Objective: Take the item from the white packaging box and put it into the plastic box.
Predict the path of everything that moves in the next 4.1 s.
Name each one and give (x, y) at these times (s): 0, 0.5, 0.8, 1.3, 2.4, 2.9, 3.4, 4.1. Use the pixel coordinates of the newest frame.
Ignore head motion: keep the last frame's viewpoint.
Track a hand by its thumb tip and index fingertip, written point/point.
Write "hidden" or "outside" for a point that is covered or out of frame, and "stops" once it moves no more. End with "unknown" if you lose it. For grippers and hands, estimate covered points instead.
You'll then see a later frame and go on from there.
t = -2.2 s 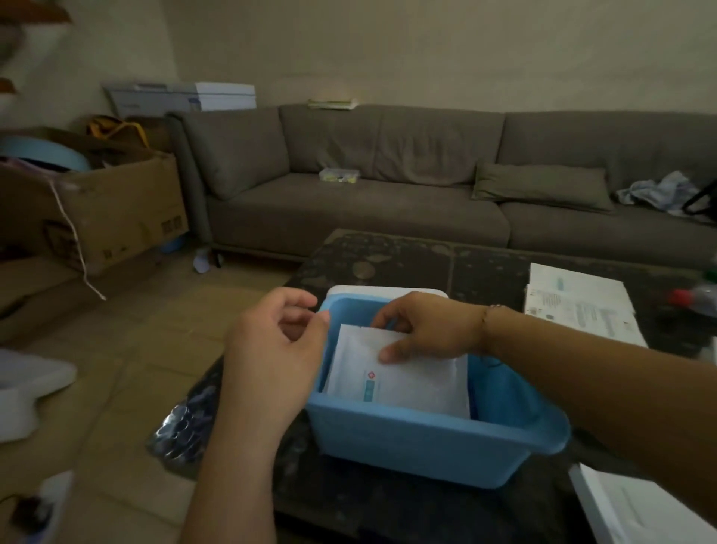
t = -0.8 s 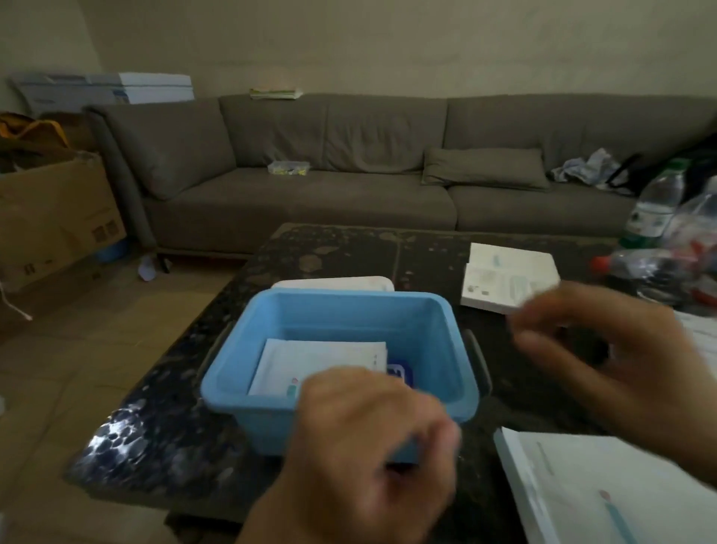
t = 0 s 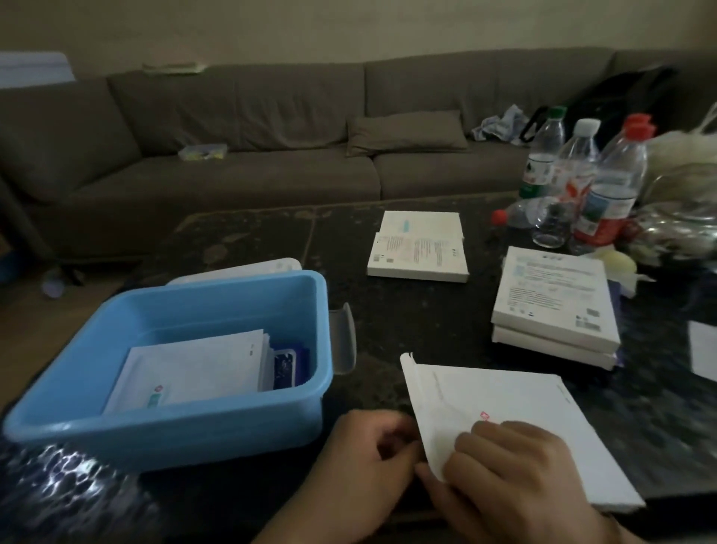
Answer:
white sachet with teal label: hidden hidden hidden (410, 427) (214, 292) (180, 342) (186, 372) (179, 374)
white packaging box: (515, 432) (513, 429) (513, 425) (518, 425) (466, 412) stops
left hand: (432, 439)/(452, 431) (444, 432)/(465, 458) (460, 438)/(476, 439) (380, 404)/(411, 457) outside/(115, 266) (91, 332)/(62, 310) (52, 309)/(49, 309) (19, 290)/(29, 297)
right hand: (418, 459)/(467, 490) (423, 457)/(478, 492) (430, 448)/(483, 486) (444, 454)/(501, 495) (207, 253)/(201, 251) (165, 312)/(167, 308) (150, 372)/(147, 334) (129, 338)/(119, 289)

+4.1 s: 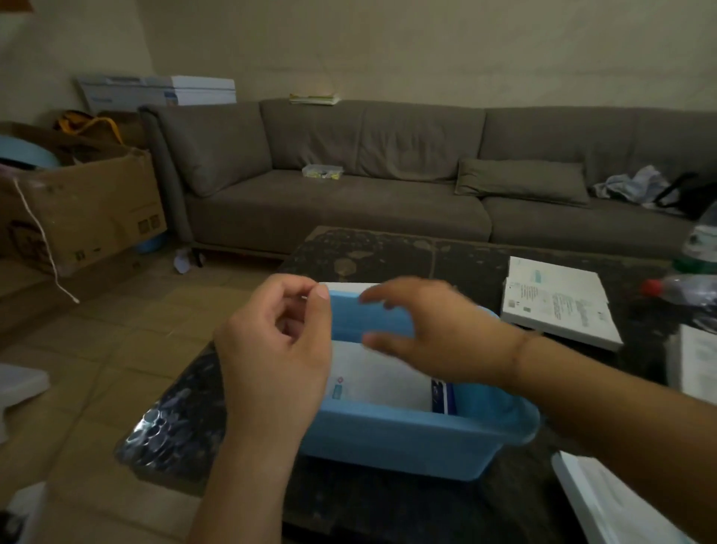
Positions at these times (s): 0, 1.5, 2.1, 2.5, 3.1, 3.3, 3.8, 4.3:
white sachet with teal label: hidden hidden (627, 452) (673, 456) (648, 396) (598, 273) (368, 370) (354, 377)
white packaging box: (611, 502) outside outside outside outside stops
left hand: (326, 283)/(331, 289) (677, 499)/(704, 512) (628, 419)/(629, 447) (655, 395)/outside (531, 337)/(577, 320) (436, 280)/(452, 280) (314, 286)/(325, 280) (309, 281)/(322, 277)
right hand: (358, 336)/(346, 292) (676, 512)/outside (701, 509)/outside outside (580, 381)/(568, 335) (592, 268)/(555, 250) (357, 352)/(347, 329) (339, 388)/(326, 335)

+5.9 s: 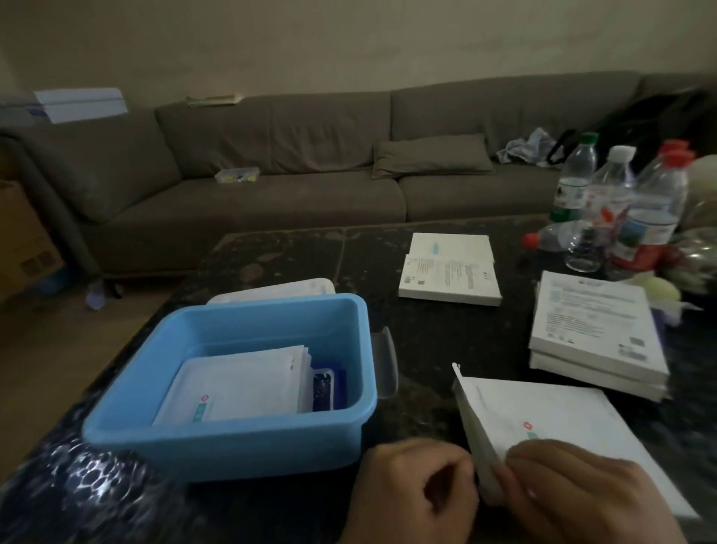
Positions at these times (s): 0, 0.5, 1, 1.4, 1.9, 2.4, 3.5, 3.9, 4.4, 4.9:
white sachet with teal label: hidden hidden (440, 452) (392, 377) (245, 314) (235, 386) stops
white packaging box: (560, 443) (563, 445) (566, 446) (496, 442) (496, 442) (496, 442) (549, 461) (641, 389) (621, 373) (631, 373)

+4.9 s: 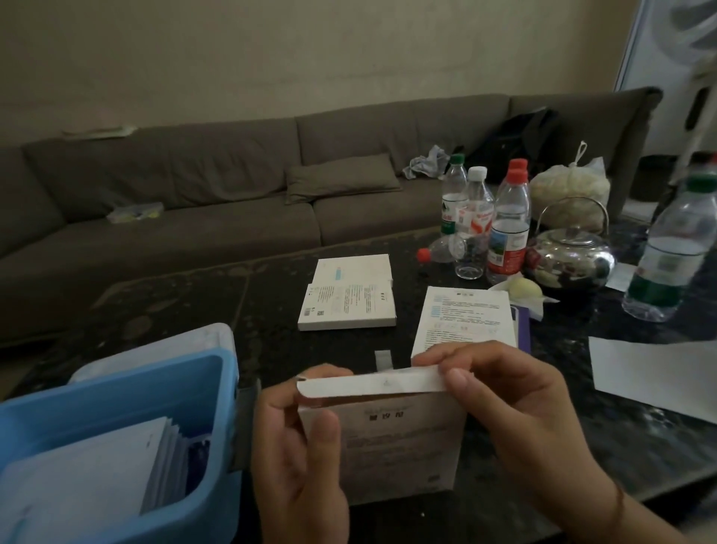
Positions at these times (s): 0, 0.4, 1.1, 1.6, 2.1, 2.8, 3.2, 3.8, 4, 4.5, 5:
white packaging box: (387, 435) (387, 440) (381, 447) (380, 441) (381, 441) (383, 420) (378, 409) (324, 396) (320, 386) (306, 390) (306, 390)
white packaging box: (348, 305) (348, 305) (348, 305) (348, 305) (348, 305) (348, 305) (348, 305) (334, 304) (342, 305) (345, 276) (415, 446)
left hand: (354, 405)/(334, 374) (339, 407)/(348, 397) (359, 399)/(342, 385) (350, 400)/(340, 389) (353, 399)/(338, 385) (392, 403)/(344, 370) (379, 401)/(343, 328) (387, 495)/(362, 413) (378, 444)/(367, 390) (381, 423)/(370, 377) (416, 434)/(350, 346)
right hand: (453, 374)/(439, 372) (432, 392)/(440, 395) (375, 408)/(360, 387) (399, 446)/(393, 442) (391, 435)/(369, 410) (403, 445)/(400, 445) (394, 383)/(390, 324) (347, 330)/(351, 295) (356, 330)/(364, 300) (378, 277)/(367, 260) (483, 431)/(444, 411)

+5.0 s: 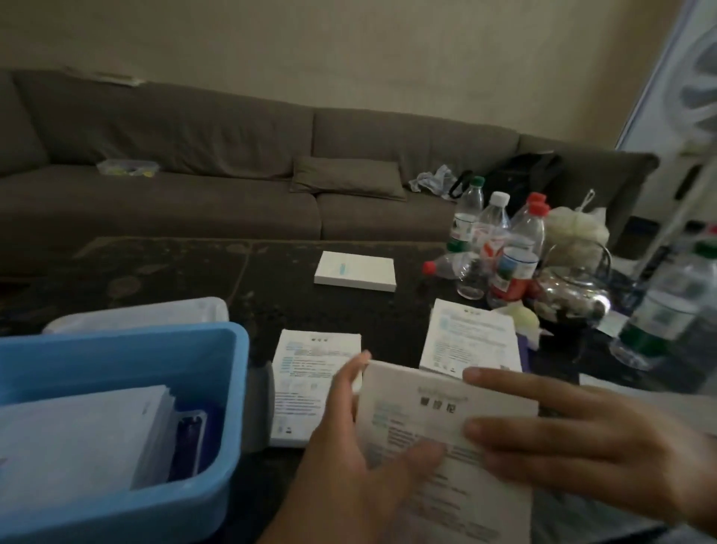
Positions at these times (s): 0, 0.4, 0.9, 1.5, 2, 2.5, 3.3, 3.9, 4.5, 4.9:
white packaging box: (445, 454) (418, 474) (438, 491) (454, 504) (455, 508) (464, 505) (444, 448) (436, 465) (448, 468) (421, 492)
left hand: (455, 442)/(385, 343) (416, 422)/(336, 345) (405, 422)/(394, 421) (403, 460)/(396, 453) (411, 440)/(404, 446) (396, 411)/(392, 429) (338, 353)/(406, 371) (401, 387)/(411, 382) (408, 438)/(402, 379) (349, 384)/(380, 421)
right hand: (506, 449)/(473, 423) (438, 470)/(428, 397) (456, 472)/(434, 408) (457, 469)/(437, 415) (456, 470)/(436, 415) (472, 473)/(443, 411) (481, 444)/(462, 390) (493, 418)/(480, 409) (492, 371)/(471, 410) (417, 450)/(413, 467)

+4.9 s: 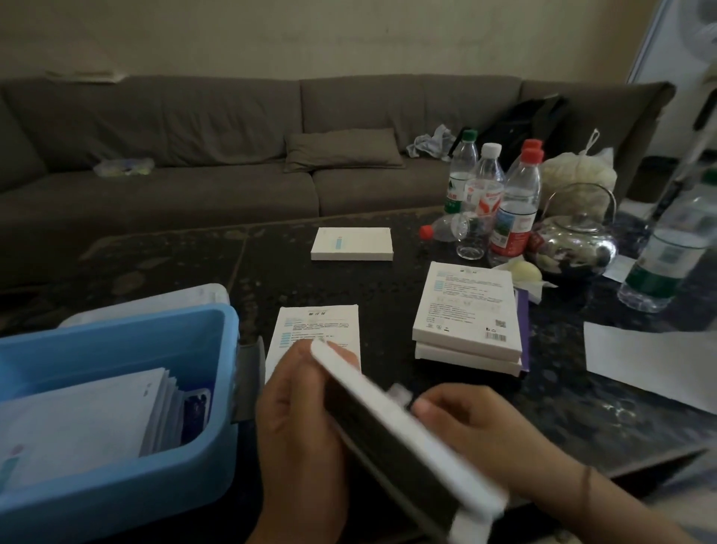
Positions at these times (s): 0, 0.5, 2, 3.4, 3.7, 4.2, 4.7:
white sachet with teal label: hidden hidden hidden hidden (355, 429) (356, 464) (195, 403)
white packaging box: (403, 443) (421, 431) (441, 427) (452, 423) (480, 424) (487, 444) (447, 469)
left hand: (327, 348)/(357, 380) (341, 366)/(310, 331) (383, 414)/(408, 410) (405, 429)/(376, 370) (343, 404)/(342, 388) (337, 433)/(349, 422) (136, 360)/(144, 368)
right hand: (409, 407)/(407, 423) (474, 366)/(452, 378) (497, 362)/(491, 353) (513, 374)/(489, 379) (531, 381)/(510, 394) (515, 389)/(529, 360) (461, 394)/(467, 360)

